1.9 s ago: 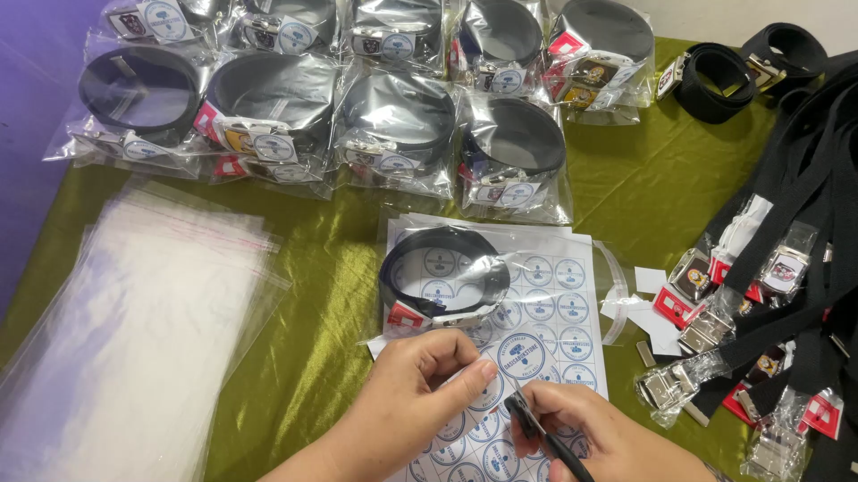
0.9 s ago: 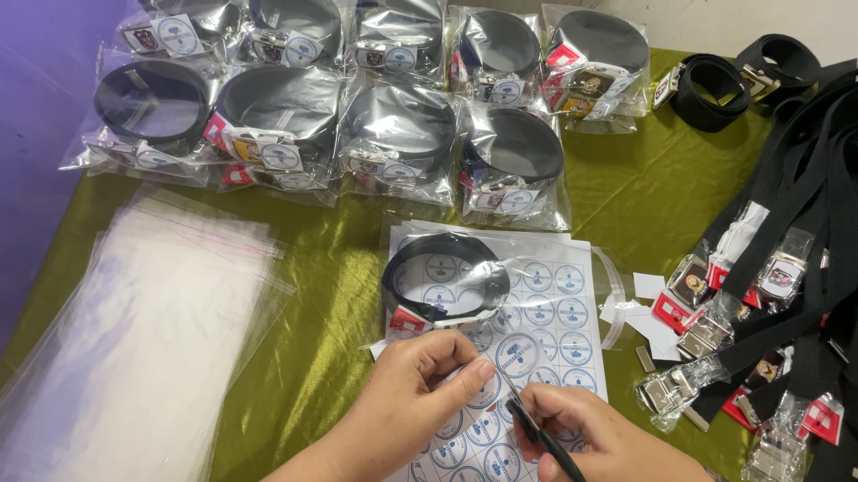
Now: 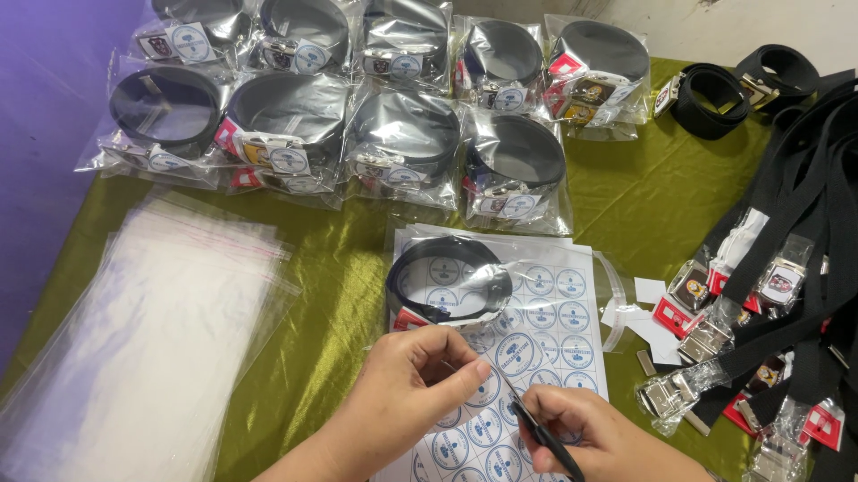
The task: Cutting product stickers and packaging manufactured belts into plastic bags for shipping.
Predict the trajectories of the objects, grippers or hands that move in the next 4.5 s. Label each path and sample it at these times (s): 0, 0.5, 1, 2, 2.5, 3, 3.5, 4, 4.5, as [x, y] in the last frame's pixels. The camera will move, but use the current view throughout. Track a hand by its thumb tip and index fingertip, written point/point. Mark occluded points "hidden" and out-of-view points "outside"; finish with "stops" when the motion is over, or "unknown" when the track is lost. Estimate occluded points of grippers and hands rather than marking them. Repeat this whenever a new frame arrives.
black-handled scissors: [532, 424] [532, 419] [531, 421] [534, 424] [559, 415] [549, 401] stops
cut-out round logo sticker: [513, 353] [513, 355] [513, 368] [521, 385] [525, 396] [528, 431] [600, 306] [517, 320] [468, 345]
left hand: [481, 375]/[474, 386] [481, 379]/[472, 387] [476, 406]/[513, 371] [487, 433]/[527, 386] [490, 429]/[526, 393] [520, 441]/[516, 427] [440, 329]/[388, 261] [399, 365]/[382, 260] [398, 370]/[379, 258]
right hand: [522, 462]/[533, 448] [523, 458]/[539, 443] [526, 457]/[541, 456] [530, 465]/[554, 454] [581, 446]/[594, 406] [552, 450]/[552, 445] [624, 325]/[615, 313] [536, 327]/[527, 325] [488, 357]/[491, 354]

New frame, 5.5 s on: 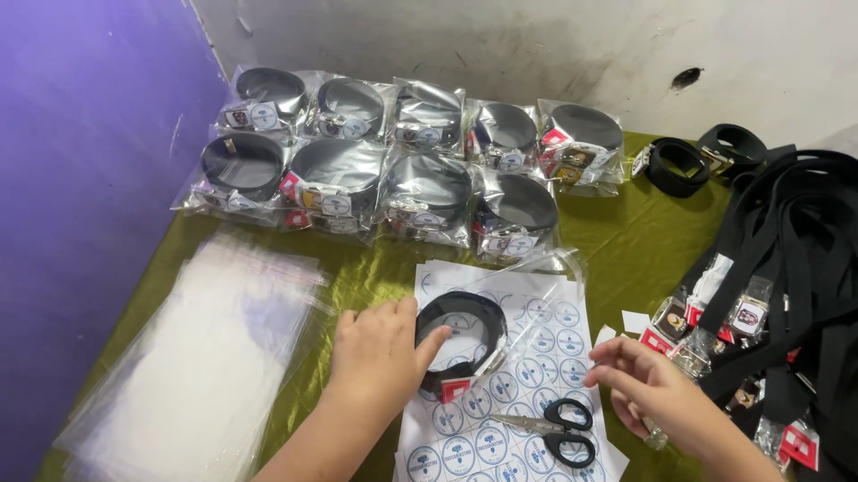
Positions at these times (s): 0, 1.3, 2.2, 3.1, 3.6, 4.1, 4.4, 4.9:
coiled black belt in clear bag: [460, 343] [520, 330] [524, 316] [526, 323] [530, 323] [535, 320] [519, 341] [516, 275]
left hand: [447, 328]/[404, 318] [483, 290]/[483, 286] [484, 288]/[484, 278] [469, 283]/[472, 272] [478, 285]/[486, 264] [482, 285]/[480, 289] [441, 240]/[489, 263] [461, 264]/[501, 249]
right hand: [600, 371]/[590, 361] [594, 295]/[594, 300] [597, 300]/[593, 282] [604, 299]/[610, 289] [601, 301]/[594, 280] [624, 313]/[600, 310] [605, 294]/[591, 301] [607, 292]/[593, 292]

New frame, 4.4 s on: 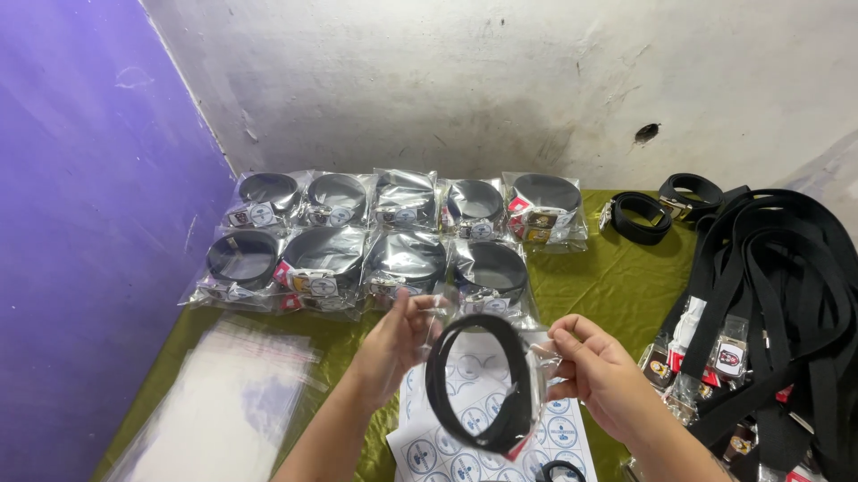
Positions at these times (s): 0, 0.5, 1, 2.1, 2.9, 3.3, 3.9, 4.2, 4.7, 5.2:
coiled black belt in clear bag: [483, 382] [476, 318] [491, 342] [592, 276] [569, 286] [571, 285] [570, 282] [564, 277] stops
left hand: [400, 291]/[449, 309] [420, 312]/[460, 295] [446, 322]/[468, 324] [460, 343]/[450, 311] [465, 348]/[456, 316] [465, 349]/[456, 318] [465, 350]/[459, 320] [464, 355]/[467, 333] [456, 406]/[440, 361] [447, 399]/[430, 347]
right hand: [560, 331]/[549, 338] [562, 328]/[551, 329] [539, 350]/[532, 333] [638, 286]/[632, 286] [617, 292]/[604, 291] [620, 303]/[620, 279] [601, 313]/[598, 297] [607, 306]/[607, 285] [686, 350]/[693, 326] [666, 348]/[702, 341]

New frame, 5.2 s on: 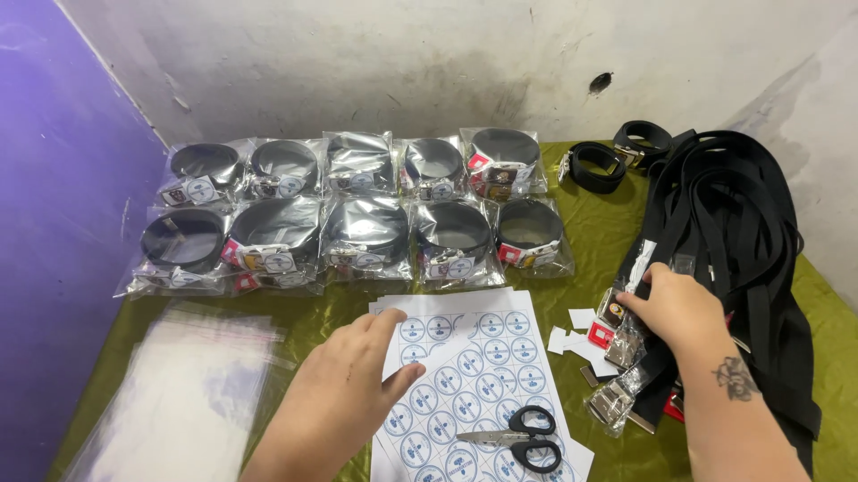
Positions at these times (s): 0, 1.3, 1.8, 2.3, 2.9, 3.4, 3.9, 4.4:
sheet of round blue stickers: [466, 402] [482, 366] [466, 406] stops
black belt with silver buckle: [670, 284] [547, 375] [518, 384] [585, 349] [494, 417] [490, 377] [511, 333] [514, 330]
left hand: [416, 368]/[396, 318] [488, 433]/[508, 408] unknown
right hand: [621, 298]/[654, 289] [543, 436]/[531, 428] [521, 409]/[513, 371] [535, 412]/[540, 409] [542, 417]/[555, 409] [525, 379]/[530, 375] [599, 312]/[606, 314] [594, 319]/[603, 324]

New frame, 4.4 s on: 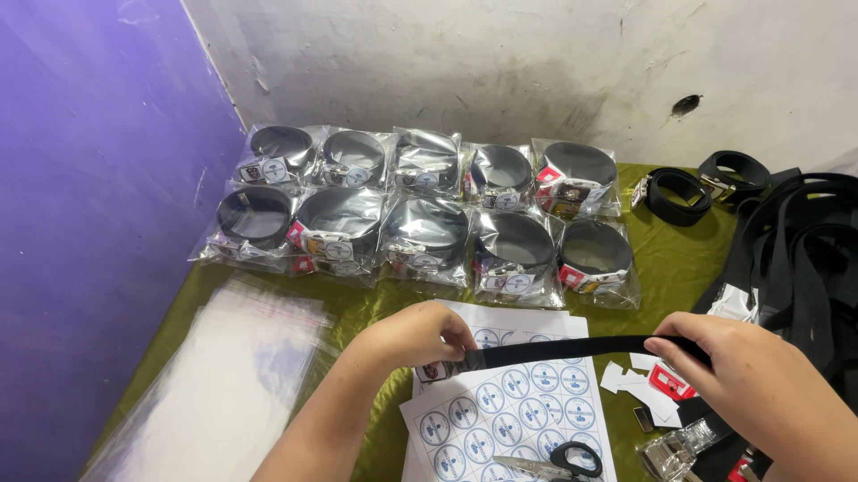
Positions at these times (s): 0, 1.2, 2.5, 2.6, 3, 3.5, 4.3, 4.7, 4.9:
black belt with silver buckle: [570, 348] [549, 411] [547, 404] [542, 386] [613, 404] [497, 391] [496, 366] [490, 367] [497, 383]
left hand: [455, 358]/[469, 353] [532, 424]/[528, 396] [459, 444]/[459, 432] [428, 423]/[432, 414] [496, 451]/[489, 448] [447, 393]/[444, 398] [494, 359]/[494, 315] [474, 424]/[471, 385] [461, 407]/[470, 396]
right hand: [663, 351]/[671, 358] [553, 424]/[561, 420] [651, 368]/[642, 358] [669, 360]/[659, 348] [677, 374]/[652, 353] [562, 378]/[517, 346] [495, 404]/[513, 386] [521, 377]/[524, 374] [519, 399]/[514, 389]

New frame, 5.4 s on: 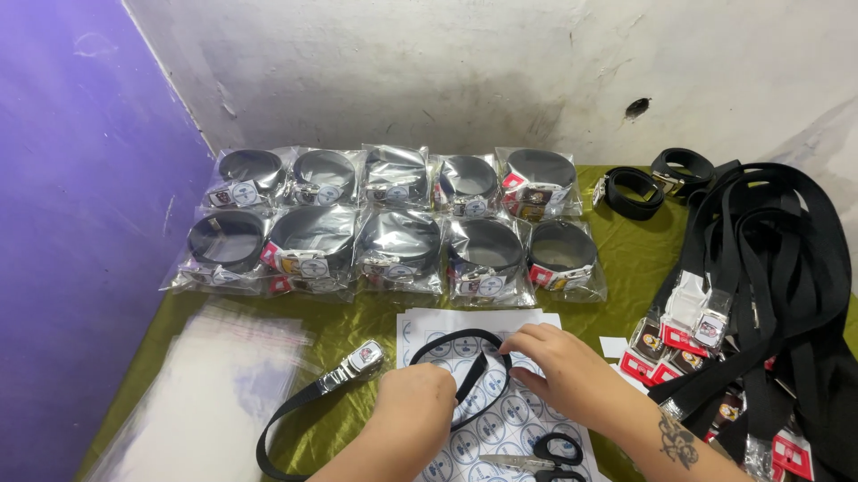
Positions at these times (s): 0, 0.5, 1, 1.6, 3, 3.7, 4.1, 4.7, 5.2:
black belt with silver buckle: [463, 382] [472, 390] [484, 405] [496, 389] [478, 407] [467, 390] [470, 387] [477, 386] [483, 388]
left hand: [437, 414]/[432, 416] [417, 362]/[409, 339] [345, 385]/[341, 352] [391, 357]/[402, 324] [382, 348]/[383, 310] [403, 375]/[390, 352] [412, 377]/[402, 366] [406, 382]/[396, 366] [399, 372]/[386, 364]
right hand: [518, 377]/[505, 354] [501, 415]/[483, 394] [532, 407]/[521, 402] [525, 372]/[506, 320] [494, 456]/[479, 447] [504, 419]/[498, 420] [481, 441]/[461, 425] [478, 440]/[465, 410] [510, 451]/[503, 406]

